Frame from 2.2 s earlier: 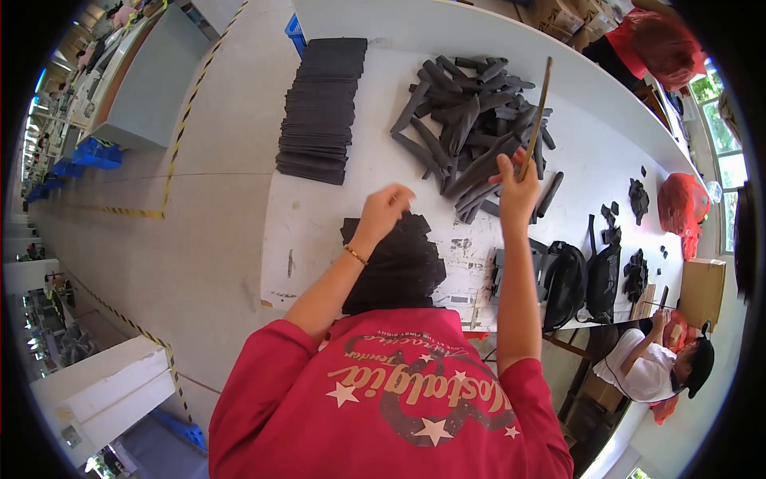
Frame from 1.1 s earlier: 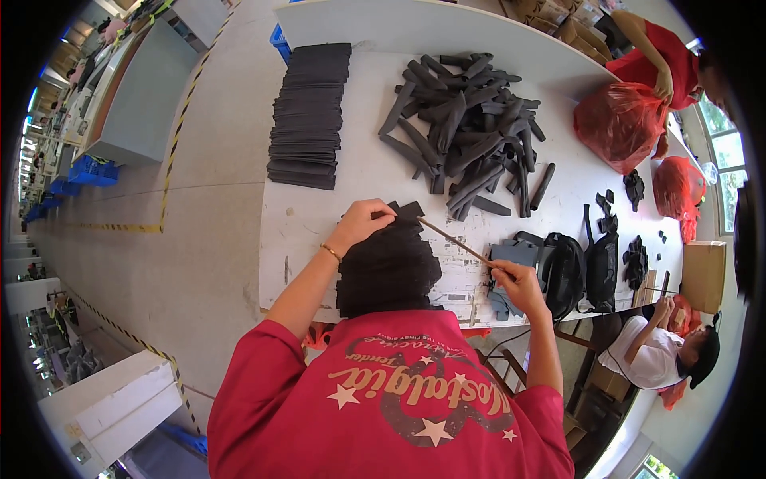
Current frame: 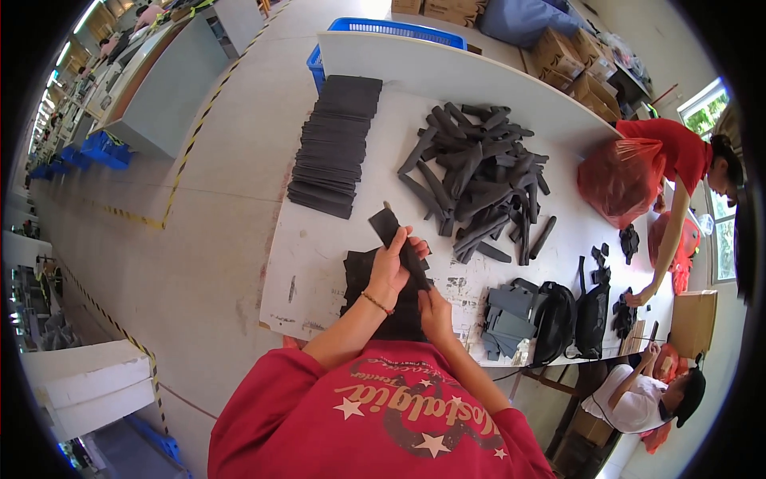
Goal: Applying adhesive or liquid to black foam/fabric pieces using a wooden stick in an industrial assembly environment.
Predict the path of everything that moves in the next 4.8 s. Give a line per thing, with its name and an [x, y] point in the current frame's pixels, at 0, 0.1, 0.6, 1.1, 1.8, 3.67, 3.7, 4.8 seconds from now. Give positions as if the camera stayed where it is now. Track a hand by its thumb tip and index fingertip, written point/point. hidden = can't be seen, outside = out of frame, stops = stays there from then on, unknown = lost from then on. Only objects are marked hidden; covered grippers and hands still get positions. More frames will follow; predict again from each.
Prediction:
wooden stick: [409, 253] [412, 282] [418, 287] [442, 238] [546, 158] [417, 300] [418, 308] [530, 178]
black fabric sleeve: [400, 245] [395, 249] [399, 242] [418, 277] [493, 199] hidden hidden hidden
black fabric sleeve: hidden hidden hidden hidden hidden [399, 264] [394, 259] [483, 241]
left hand: [403, 229]/[410, 232] [394, 219]/[400, 223] [401, 225]/[414, 233] [389, 222]/[398, 228] [422, 281]/[421, 289] [390, 212]/[395, 221] [388, 209]/[393, 219] [464, 264]/[459, 282]
right hand: [423, 292]/[419, 287] [420, 307]/[415, 306] [438, 328]/[432, 333] [427, 302]/[437, 287] [522, 185]/[527, 186] [437, 336]/[435, 343] [442, 344]/[440, 353] [509, 214]/[505, 227]

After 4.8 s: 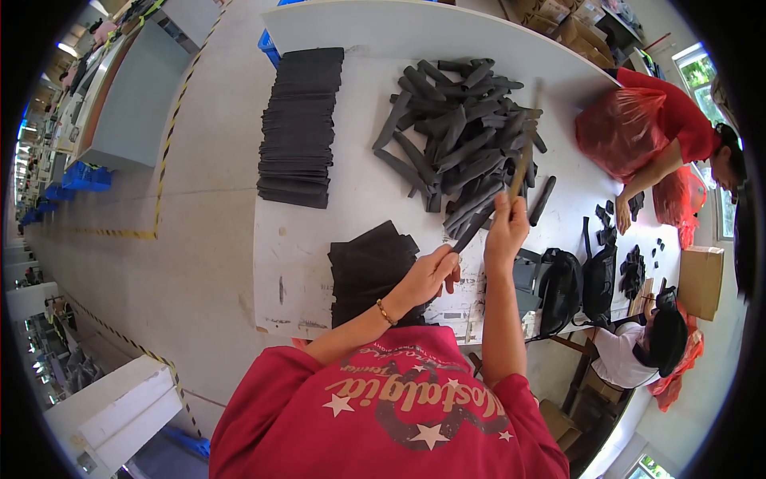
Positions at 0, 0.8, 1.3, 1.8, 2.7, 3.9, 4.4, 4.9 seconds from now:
wooden stick: [524, 150] [461, 122] [460, 116] [485, 124] [411, 225] [410, 275] [420, 255] [408, 215]
black fabric sleeve: hidden hidden hidden hidden [400, 227] [378, 231] [355, 192] [403, 216]
left hand: [454, 253]/[450, 273] [437, 176]/[438, 170] [431, 186]/[431, 180] [393, 241]/[391, 235] [437, 244]/[440, 230] [385, 216]/[391, 223] [349, 176]/[365, 178] [414, 229]/[435, 234]
right hand: [501, 193]/[498, 208] [458, 150]/[464, 168] [452, 154]/[453, 168] [487, 161]/[497, 159] [444, 257]/[439, 245] [437, 316]/[431, 313] [448, 304]/[441, 302] [422, 260]/[416, 272]

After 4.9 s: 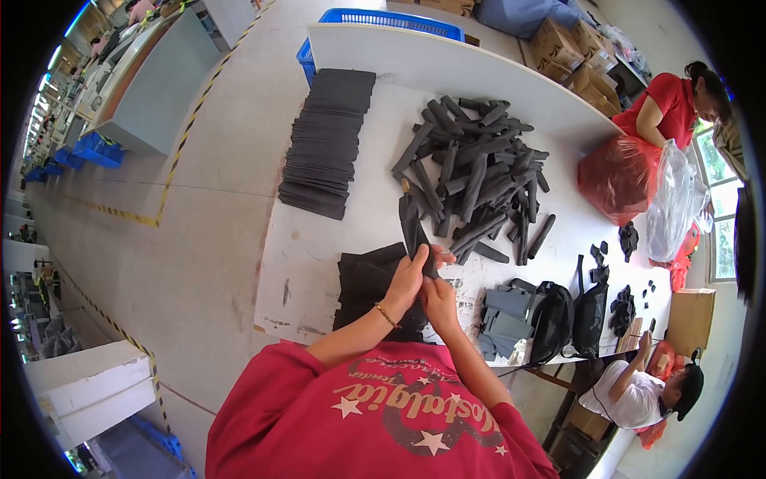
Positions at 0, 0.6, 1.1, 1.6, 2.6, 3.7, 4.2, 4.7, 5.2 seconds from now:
wooden stick: [419, 235] [412, 275] [428, 232] [426, 254] [421, 293] [533, 171] [460, 178] [462, 195] [555, 178]
black fabric sleeve: [415, 235] [394, 223] [419, 239] [408, 242] [405, 254] [471, 242] [446, 258] [430, 258] [486, 220]
left hand: [425, 246]/[442, 254] [402, 227]/[416, 235] [426, 260]/[443, 253] [399, 212]/[412, 213] [413, 244]/[423, 248] [454, 278]/[452, 294] [445, 232]/[449, 229] [430, 215]/[435, 230] [432, 299]/[434, 310]
right hand: [427, 277]/[421, 288] [426, 313]/[421, 321] [433, 281]/[432, 276] [423, 295]/[422, 294] [433, 326]/[429, 327] [493, 212]/[490, 226] [455, 238]/[455, 236] [445, 250]/[445, 250] [516, 202]/[511, 203]

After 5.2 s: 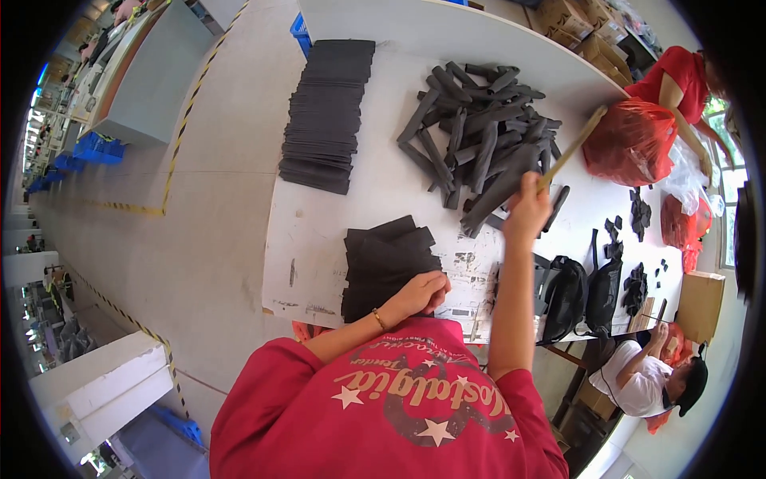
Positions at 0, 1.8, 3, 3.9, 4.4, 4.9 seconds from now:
wooden stick: [572, 148] hidden [416, 276] [484, 116] [540, 93] [486, 231]
black fabric sleeve: hidden [410, 237] [387, 223] [461, 210] [489, 122] hidden
left hand: [444, 275]/[446, 287] [408, 214]/[406, 207] [364, 185]/[376, 197] [449, 235]/[447, 251] [417, 272]/[415, 276] [418, 311]/[418, 298]
right hand: [530, 174]/[525, 174] [445, 272]/[441, 263] [446, 331]/[443, 332] [479, 183]/[482, 192] [524, 128]/[530, 128] [502, 276]/[501, 270]

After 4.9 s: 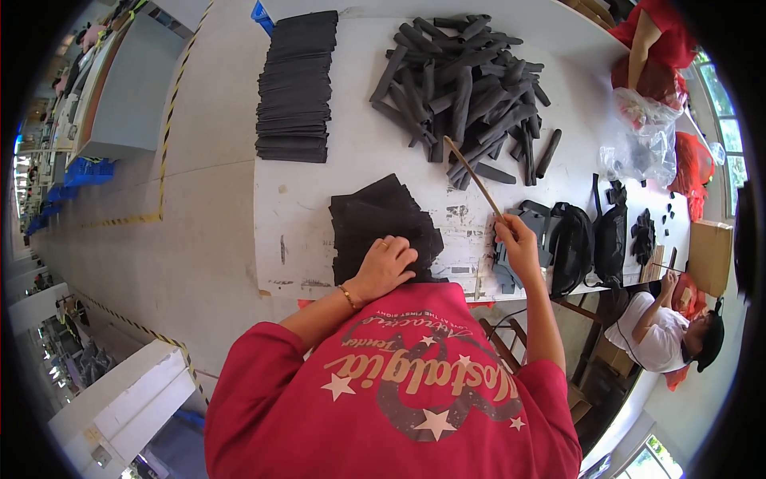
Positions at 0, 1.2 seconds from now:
wooden stick: [474, 180] [454, 253]
left hand: [412, 272]/[410, 258] [381, 241]/[385, 230]
right hand: [498, 226]/[496, 220] [505, 278]/[502, 270]

